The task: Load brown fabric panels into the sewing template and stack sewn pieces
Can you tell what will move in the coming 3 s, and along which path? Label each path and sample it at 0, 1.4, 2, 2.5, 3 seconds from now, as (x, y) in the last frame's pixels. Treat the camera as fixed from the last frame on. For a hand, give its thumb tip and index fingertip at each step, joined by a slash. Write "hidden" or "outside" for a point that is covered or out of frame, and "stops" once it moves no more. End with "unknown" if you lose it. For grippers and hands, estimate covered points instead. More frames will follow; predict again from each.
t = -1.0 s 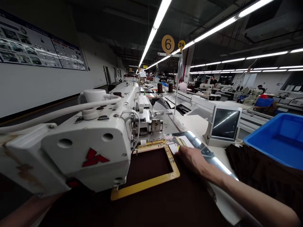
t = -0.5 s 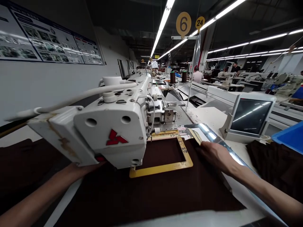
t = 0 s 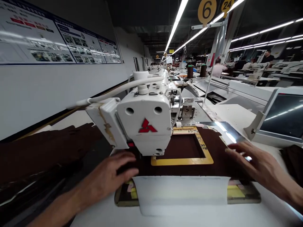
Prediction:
large brown fabric panel: (178, 151) (178, 172) (176, 158) (179, 157) (181, 166)
left hand: (135, 171)/(137, 159) (145, 179)/(159, 172) (148, 189)/(153, 164) (149, 209)/(151, 174) (157, 214)/(156, 176)
right hand: (231, 155)/(228, 150) (221, 189)/(205, 173) (217, 188)/(209, 165) (222, 184)/(215, 163) (220, 190)/(210, 171)

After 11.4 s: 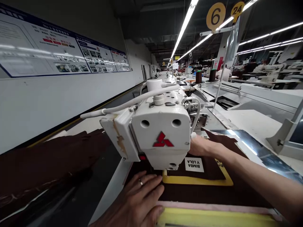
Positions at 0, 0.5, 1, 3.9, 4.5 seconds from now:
small brown fabric piece with white label: hidden (201, 167) (190, 165) (188, 161) (190, 161)
left hand: (158, 205)/(165, 187) (167, 199)/(173, 181) (163, 192)/(172, 177) (157, 169)/(157, 160) (159, 186)/(168, 174)

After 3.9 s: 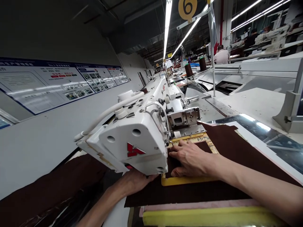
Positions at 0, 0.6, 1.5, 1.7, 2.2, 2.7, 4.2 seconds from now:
large brown fabric panel: (199, 190) (194, 192) (192, 192) (192, 193) (193, 193) (193, 193) (203, 195)
left hand: (156, 174)/(156, 165) (158, 191)/(165, 177) (157, 194)/(165, 179) (157, 196)/(166, 179) (158, 198)/(168, 179) (159, 198)/(167, 179) (157, 198)/(166, 183)
right hand: (172, 176)/(170, 158) (172, 174)/(172, 162) (173, 173)/(172, 165) (173, 173)/(172, 165) (173, 176)/(172, 163) (173, 176)/(171, 161) (173, 181)/(170, 161)

